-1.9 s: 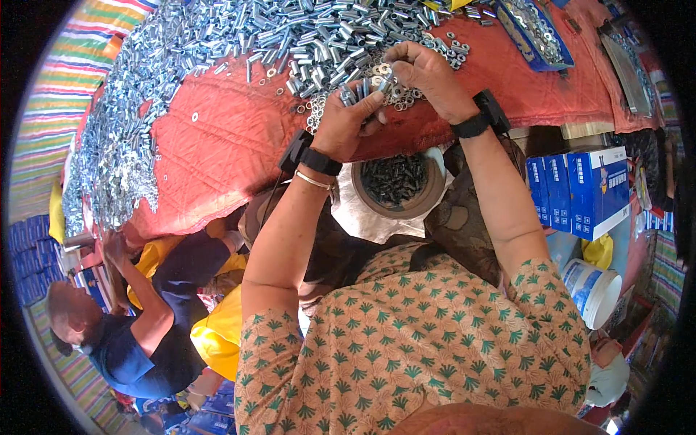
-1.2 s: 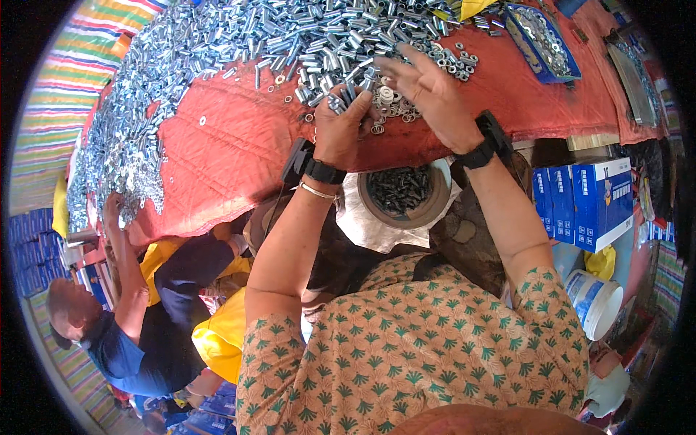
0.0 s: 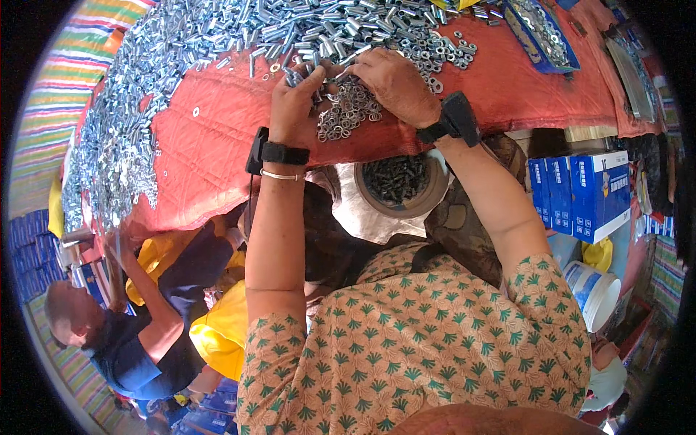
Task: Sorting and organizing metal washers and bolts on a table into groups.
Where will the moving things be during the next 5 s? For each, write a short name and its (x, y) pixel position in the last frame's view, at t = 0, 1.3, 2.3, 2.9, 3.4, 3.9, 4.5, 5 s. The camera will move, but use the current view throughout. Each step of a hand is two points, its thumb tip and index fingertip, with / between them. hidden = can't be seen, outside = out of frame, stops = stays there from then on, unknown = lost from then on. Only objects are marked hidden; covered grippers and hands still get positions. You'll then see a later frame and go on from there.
bunch of silver bolts: (298, 75) (350, 82) (346, 78) (317, 72) (355, 85) (348, 85) (359, 81) (366, 83)
silver sleeved anchor bolt: (341, 76) (376, 78) (380, 67) (348, 60) (384, 76) (376, 74) (387, 68) (395, 75)
left hand: (319, 68)/(325, 63) (374, 84)/(373, 81) (371, 77)/(374, 79) (340, 65)/(353, 66) (380, 86)/(382, 87) (372, 86)/(374, 84) (382, 79)/(381, 81) (390, 82)/(394, 83)
right hand: (365, 79)/(354, 70) (380, 77)/(374, 74) (396, 59)/(399, 53) (388, 107)/(384, 96) (401, 64)/(404, 62) (389, 76)/(391, 66) (434, 54)/(437, 47) (405, 69)/(401, 62)

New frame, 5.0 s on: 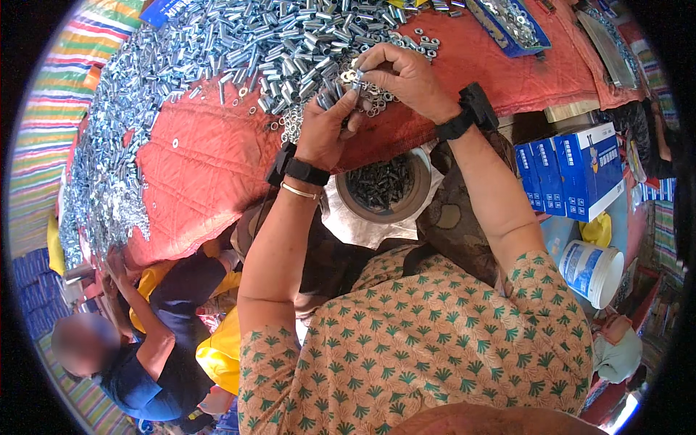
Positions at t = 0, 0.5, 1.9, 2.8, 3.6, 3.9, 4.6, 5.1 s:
bunch of silver bolts: (329, 96) (333, 99) (352, 94) (351, 94) (346, 80) (353, 77) (289, 91) (277, 96)
silver sleeved anchor bolt: (357, 84) (362, 86) (390, 82) (395, 80) (372, 66) (381, 63) hidden hidden
left hand: (353, 92)/(358, 92) (360, 98)/(359, 96) (379, 100)/(381, 98) (378, 109)/(380, 111) (368, 90)/(364, 87) (375, 86)/(369, 81) (307, 89)/(315, 80) (300, 88)/(308, 86)
right hand: (366, 76)/(362, 69) (366, 84)/(367, 77) (401, 68)/(396, 60) (410, 67)/(400, 53) (387, 74)/(378, 50) (426, 78)/(418, 50) (371, 59)/(366, 52) (339, 65)/(328, 59)

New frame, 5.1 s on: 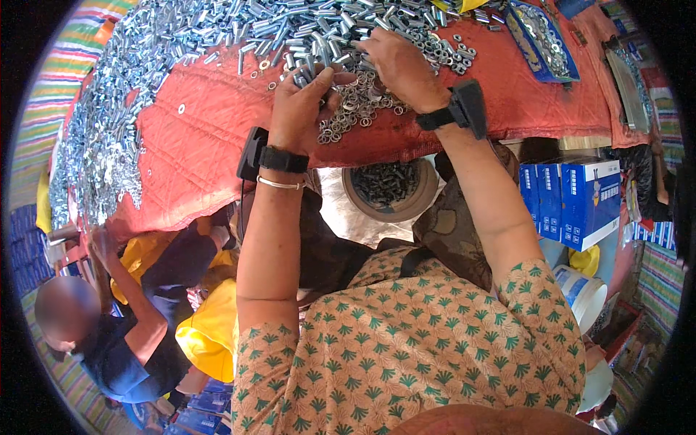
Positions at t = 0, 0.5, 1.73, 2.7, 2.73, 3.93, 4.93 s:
bunch of silver bolts: (304, 75) (332, 78) (326, 67) (326, 69) (327, 70) (362, 83) (350, 73)
silver sleeved anchor bolt: hidden (357, 63) (360, 54) (359, 55) (362, 56) (392, 77) (378, 57)
silver metal sleeve: hidden (395, 47) (377, 70) (377, 69) (377, 69) hidden hidden
left hand: (331, 71)/(339, 70) (354, 76)/(363, 75) (356, 68)/(360, 76) (352, 63)/(357, 72) (354, 64)/(359, 74) (388, 86)/(387, 85) (371, 71)/(376, 76)
right hand: (372, 55)/(362, 46) (400, 47)/(395, 33) (382, 85)/(380, 72) (398, 85)/(402, 76) (399, 82)/(403, 75) (409, 57)/(406, 57) (431, 54)/(428, 44)

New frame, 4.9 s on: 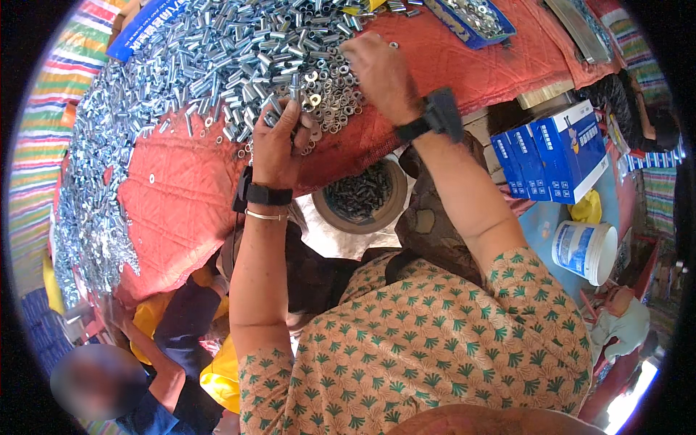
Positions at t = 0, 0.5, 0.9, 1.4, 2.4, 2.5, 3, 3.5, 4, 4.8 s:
bunch of silver bolts: (274, 112) (282, 111) (291, 111) (295, 116) (259, 114) (260, 115) (290, 124) (285, 105) (303, 87) (273, 95)
silver sleeved anchor bolt: (295, 88) (305, 88) (315, 91) (322, 102) (279, 92) (280, 93) hidden hidden hidden hidden
left hand: (292, 103)/(298, 106) (304, 102)/(307, 107) (311, 105)/(314, 108) (318, 112)/(319, 108) (281, 103)/(284, 104) (282, 104)/(285, 104) (315, 124)/(320, 117) (301, 103)/(300, 94) (315, 96)/(310, 88) (298, 108)/(303, 98)
right hand: (344, 65)/(339, 56) (357, 60)/(356, 51) (325, 79)/(320, 71) (327, 94)/(322, 85) (325, 72)/(321, 49) (325, 67)/(321, 46) (329, 52)/(325, 43) (335, 51)/(328, 38) (337, 61)/(328, 52) (302, 98)/(295, 75)

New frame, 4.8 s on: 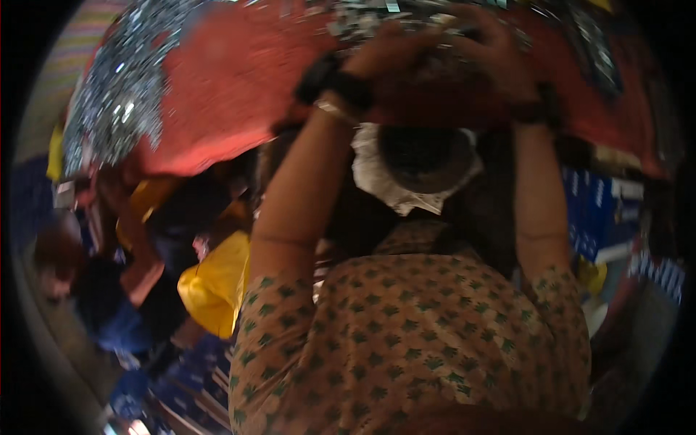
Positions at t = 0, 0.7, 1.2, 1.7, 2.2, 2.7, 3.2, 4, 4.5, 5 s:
bunch of silver bolts: (418, 19) (388, 10) (397, 10) (429, 35) (411, 16) (401, 11) (410, 13) hidden hidden (447, 38)
silver sleeved anchor bolt: hidden (422, 2) (433, 7) (471, 34) (448, 5) (435, 3) (446, 7) hidden hidden (484, 35)
left hand: (440, 44)/(444, 39) (413, 6)/(415, 14) (424, 12)/(428, 20) (456, 40)/(457, 50) (441, 14)/(444, 23) (427, 7)/(431, 15) (438, 12)/(441, 21) (435, 29)/(436, 17) (491, 42)/(485, 34) (476, 45)/(476, 49)
right hand: (455, 39)/(454, 16) (442, 77)/(442, 65) (458, 74)/(452, 62) (491, 34)/(492, 31) (476, 39)/(479, 32) (444, 82)/(445, 71) (440, 87)/(439, 73) (502, 32)/(489, 15) unknown

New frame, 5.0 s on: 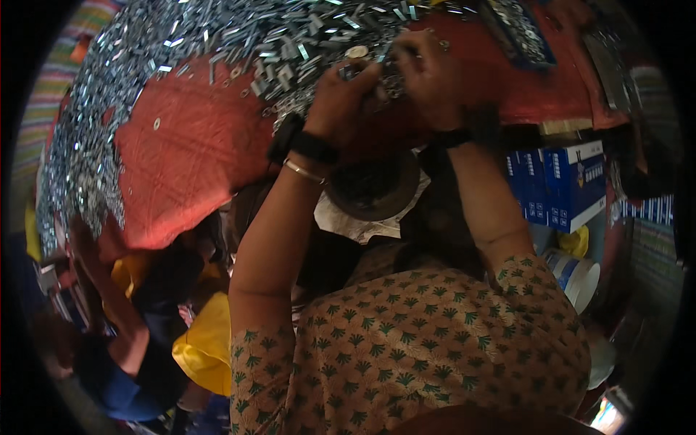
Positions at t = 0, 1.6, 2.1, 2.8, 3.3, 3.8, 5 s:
bunch of silver bolts: (348, 72) hidden hidden hidden (336, 73) (313, 64) (346, 76)
silver sleeved anchor bolt: (384, 55) hidden hidden hidden (376, 62) (349, 46) (383, 68)
left hand: (378, 69)/(378, 72) (394, 40)/(376, 44) (405, 47)/(389, 42) (363, 84)/(362, 74) (369, 73)/(366, 76) (345, 57)/(346, 62) (377, 77)/(375, 77)

